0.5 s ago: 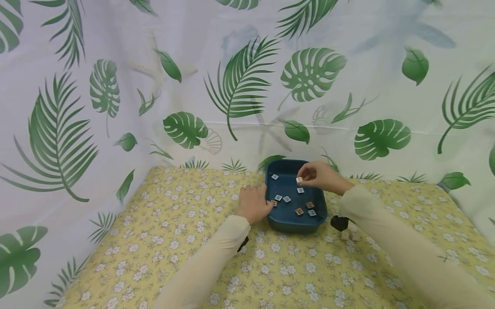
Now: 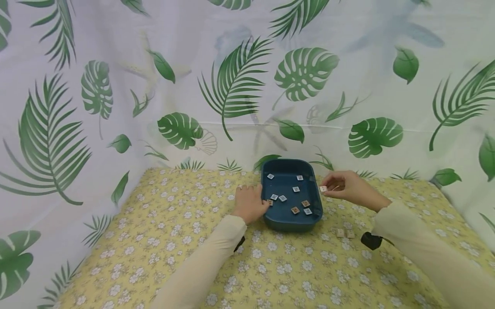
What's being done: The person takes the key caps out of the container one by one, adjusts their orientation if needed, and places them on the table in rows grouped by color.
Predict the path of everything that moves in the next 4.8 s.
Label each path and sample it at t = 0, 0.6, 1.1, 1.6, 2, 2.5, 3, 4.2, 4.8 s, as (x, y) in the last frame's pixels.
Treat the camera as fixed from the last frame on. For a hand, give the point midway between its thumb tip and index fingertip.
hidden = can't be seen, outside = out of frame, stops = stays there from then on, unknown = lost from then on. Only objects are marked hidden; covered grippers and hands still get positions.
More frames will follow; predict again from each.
pale orange key cap: (323, 189) (356, 202) (363, 224) (362, 232) stops
right hand: (324, 188) (353, 200) (359, 220) (358, 228) (357, 229) (356, 229) (357, 230) (360, 231) (355, 229)

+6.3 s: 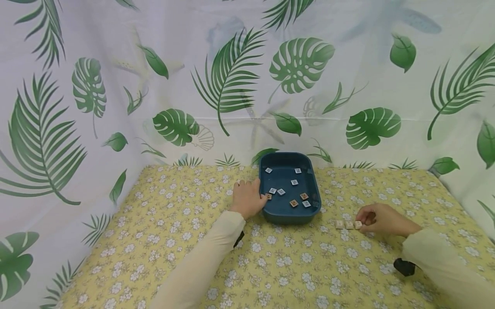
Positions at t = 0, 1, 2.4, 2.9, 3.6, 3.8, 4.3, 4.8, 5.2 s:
pale orange key cap: (268, 197) (268, 197) (267, 196) (268, 195) (274, 186) (275, 179) (288, 172) (308, 176) (322, 178)
right hand: (356, 221) (302, 167) (273, 192) (273, 192) (278, 183) (280, 179) (290, 171) (308, 174) (321, 177)

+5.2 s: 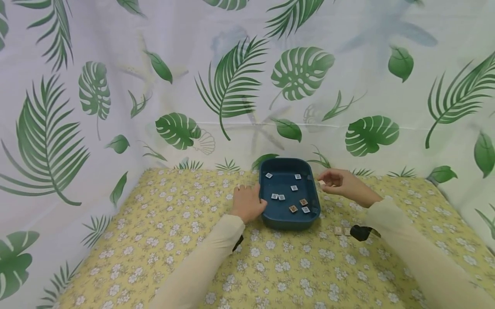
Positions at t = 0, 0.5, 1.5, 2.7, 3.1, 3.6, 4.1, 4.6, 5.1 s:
pale orange key cap: (322, 183) (330, 191) (340, 198) (357, 207) (368, 221) (368, 230) stops
right hand: (320, 182) (328, 188) (336, 195) (353, 204) (363, 218) (363, 226) stops

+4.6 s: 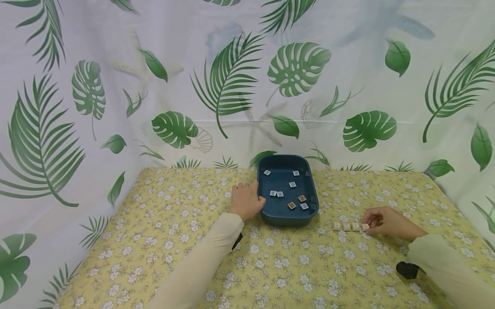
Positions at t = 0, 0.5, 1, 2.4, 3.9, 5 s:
right hand: (360, 222) (360, 222) (360, 222) (350, 179) (292, 197) (290, 197)

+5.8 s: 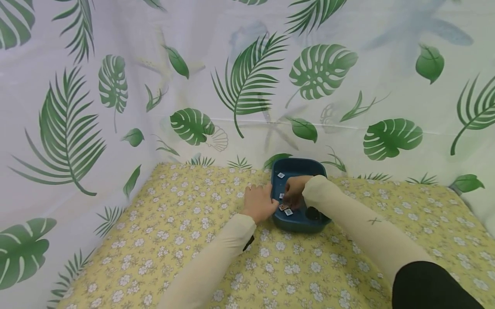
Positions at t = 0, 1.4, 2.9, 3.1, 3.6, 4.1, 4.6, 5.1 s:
pale orange key cap: hidden (288, 196) (318, 190) (321, 192) (333, 193) (339, 194) (345, 196) (353, 197)
right hand: (289, 197) (294, 194) (319, 190) (321, 190) (331, 192) (338, 193) (343, 194) (348, 196)

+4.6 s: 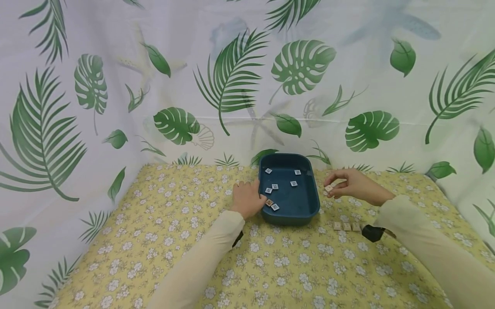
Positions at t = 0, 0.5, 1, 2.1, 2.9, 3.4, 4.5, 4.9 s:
pale orange key cap: (329, 188) (336, 188) (350, 192) (377, 218) (376, 226) stops
right hand: (327, 186) (332, 188) (346, 191) (371, 216) (370, 223) (369, 222) (370, 222) (373, 208)

